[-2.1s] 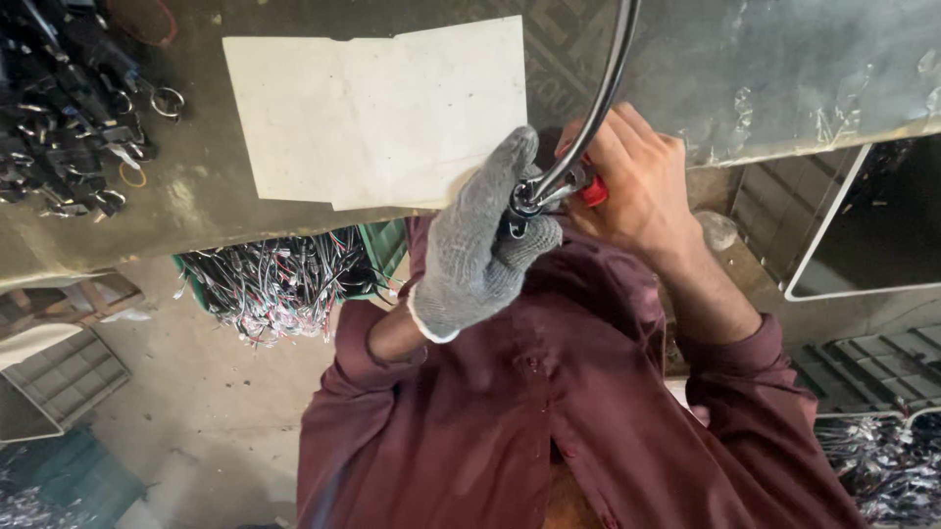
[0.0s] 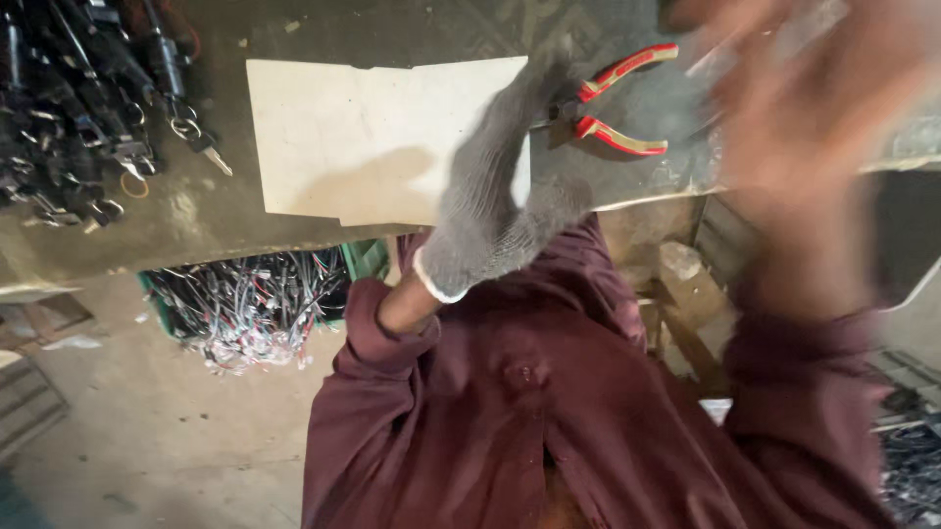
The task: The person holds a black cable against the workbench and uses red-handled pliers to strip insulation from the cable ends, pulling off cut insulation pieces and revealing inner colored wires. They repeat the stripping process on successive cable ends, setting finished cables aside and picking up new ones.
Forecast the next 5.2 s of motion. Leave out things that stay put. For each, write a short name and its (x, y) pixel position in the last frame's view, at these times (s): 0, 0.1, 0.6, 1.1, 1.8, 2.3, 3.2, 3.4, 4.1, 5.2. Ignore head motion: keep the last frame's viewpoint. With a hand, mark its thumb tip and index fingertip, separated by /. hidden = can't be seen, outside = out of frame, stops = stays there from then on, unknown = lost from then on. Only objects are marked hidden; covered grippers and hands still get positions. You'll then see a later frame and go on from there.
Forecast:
red-handled pliers: (585, 109) (585, 109) (585, 109) (585, 109) (585, 109) (585, 109) (585, 109) (585, 109) (631, 163) (579, 190)
black cable with key switch: hidden (639, 58) (497, 261) (581, 247) (501, 126) (458, 233) (447, 186) (447, 184) (445, 188) (478, 243)
left hand: (573, 191)/(550, 104) (583, 199)/(577, 137) (467, 180)/(494, 149) (559, 275)/(569, 239) (501, 170)/(518, 139) (525, 235)/(512, 221) (521, 231)/(514, 198) (527, 231)/(505, 182) (494, 177)/(505, 177) (524, 188)/(507, 144)

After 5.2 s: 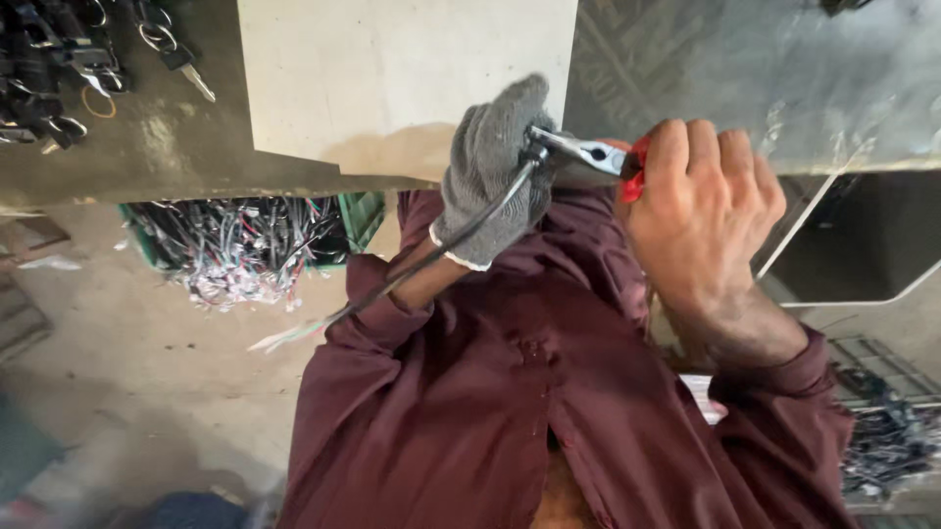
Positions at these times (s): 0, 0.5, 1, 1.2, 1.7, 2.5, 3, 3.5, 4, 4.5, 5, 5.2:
red-handled pliers: (617, 162) (680, 116) (795, 30) (795, 30) (795, 30) (795, 30) (795, 30) (795, 30) (755, 17) (785, 115) (608, 161) (611, 164)
black cable with key switch: (493, 209) (438, 122) (453, 157) (443, 184) (465, 135) (493, 110) (532, 100) (530, 71) (549, 86) (595, 130) (599, 144) (610, 151)
left hand: (550, 151)/(539, 98) (514, 160)/(505, 135) (543, 172)/(523, 142) (540, 182)/(530, 160) (549, 157)/(534, 128) (557, 156)/(539, 115) (584, 194)/(593, 135) (548, 158)/(559, 145) (524, 137)/(533, 109) (575, 215)/(572, 144) (567, 220)/(539, 104) (576, 236)/(555, 118)
right hand: (634, 152)/(670, 174) (594, 127)/outside (559, 167)/(563, 128) (564, 168)/(559, 120) (550, 168)/(561, 120) (558, 162)/(553, 129) (575, 175)/(546, 156) (567, 167)/(535, 127) (707, 84)/(805, 9) (682, 118)/(726, 83) (548, 156)/(602, 142) (562, 154)/(594, 145)

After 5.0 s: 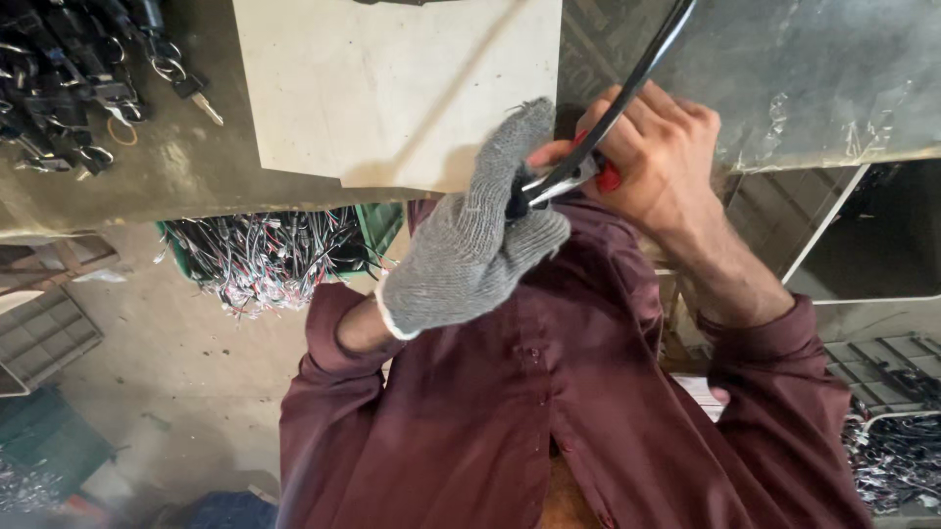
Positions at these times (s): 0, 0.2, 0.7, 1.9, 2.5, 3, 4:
red-handled pliers: (591, 166) (595, 169) (591, 185) (597, 194) (635, 79) stops
black cable with key switch: (581, 150) (584, 159) (579, 150) (617, 197) (394, 90) outside outside
black cable with key switch: hidden hidden hidden hidden hidden (819, 109) (433, 123)
left hand: (561, 225)/(525, 112) (565, 242)/(534, 126) (544, 208)/(516, 143) (578, 271)/(583, 172) (275, 72)/outside (634, 172)/(642, 85) (417, 176)/(451, 143)
right hand: (544, 161)/(598, 145) (559, 159)/(590, 147) (579, 190)/(603, 165) (518, 174)/(567, 165) unknown

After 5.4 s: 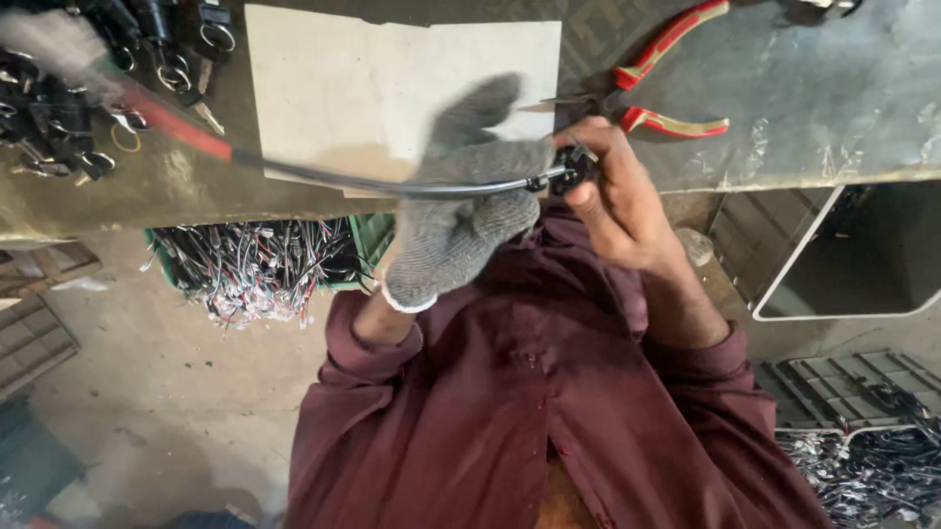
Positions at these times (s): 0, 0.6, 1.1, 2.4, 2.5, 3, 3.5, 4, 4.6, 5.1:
red-handled pliers: (626, 98) (626, 98) (626, 98) (701, 98) (736, 129) (601, 179) (595, 188) (590, 200) (599, 203) (608, 216)
black cable with key switch: (463, 188) (482, 151) (508, 155) (572, 124) (613, 141) (625, 177) (621, 169) (620, 145) (646, 209) (642, 221)
left hand: (520, 198)/(511, 158) (555, 197)/(542, 157) (561, 215)/(565, 177) (531, 169)/(548, 147) (542, 186)/(565, 155) (560, 237)/(577, 173) (566, 233)/(539, 149) (539, 193)/(546, 146) (576, 271)/(594, 191) (580, 276)/(595, 180)
right hand: (564, 183)/(555, 136) (556, 193)/(566, 146) (566, 202)/(546, 182) (650, 135)/(691, 92) (688, 140)/(669, 108) (562, 170)/(611, 153) (552, 176)/(599, 163) (574, 205)/(601, 187) (526, 170)/(576, 172) (554, 185)/(596, 189)

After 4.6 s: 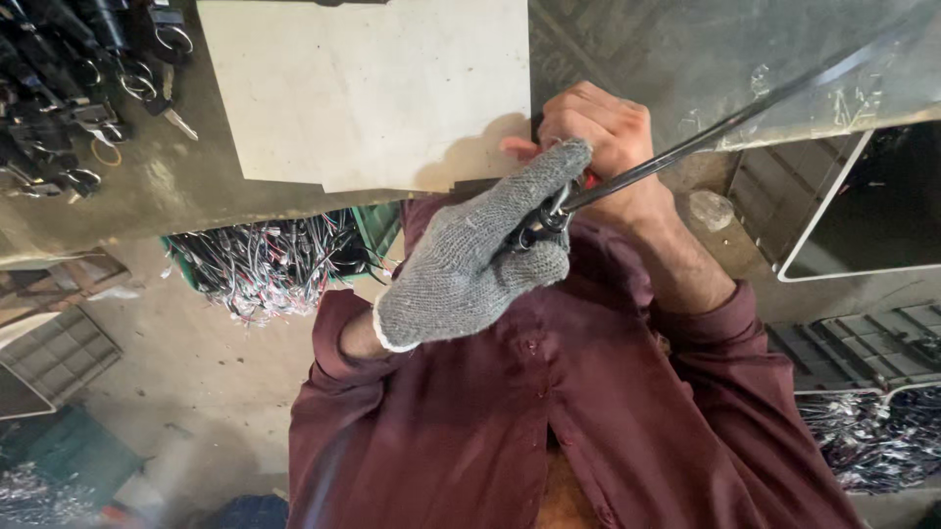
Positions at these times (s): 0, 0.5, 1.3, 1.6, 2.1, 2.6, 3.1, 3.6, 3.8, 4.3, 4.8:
red-handled pliers: (585, 176) (596, 189) (610, 61) stops
black cable with key switch: (617, 182) (616, 196) (266, 93) (119, 49) stops
black cable with key switch: hidden hidden hidden hidden (534, 180) (468, 211) (717, 313) (485, 100) (467, 154) (441, 166) (477, 111)
left hand: (562, 251)/(572, 165) (566, 256)/(574, 152) (318, 105)/(185, 44) (539, 137)/(518, 47) (537, 134)/(555, 97) (461, 194)/(482, 178) (655, 331)/(661, 315) (496, 144)/(498, 101) (512, 162)/(491, 112) (534, 188)/(488, 82) (562, 201)/(557, 138)
right hand: (507, 147)/(560, 145) (538, 161)/(582, 160) unknown

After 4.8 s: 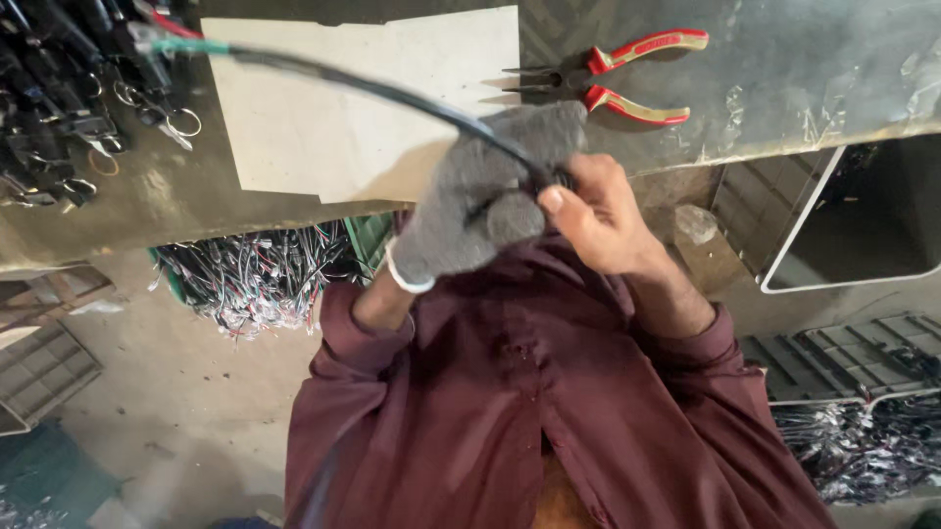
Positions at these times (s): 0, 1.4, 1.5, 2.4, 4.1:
red-handled pliers: (595, 79) (672, 136) (591, 157) (566, 183) (584, 60)
black cable with key switch: (470, 126) (562, 137) (564, 141) (548, 141) (152, 44)
left hand: (552, 212)/(546, 152) (526, 186)/(547, 152) (519, 187)/(529, 140) (528, 204)/(491, 138) (497, 159)/(466, 76)
right hand: (551, 185)/(546, 187) (586, 141)/(606, 110) (560, 153)/(585, 129) (553, 183)/(582, 164) outside

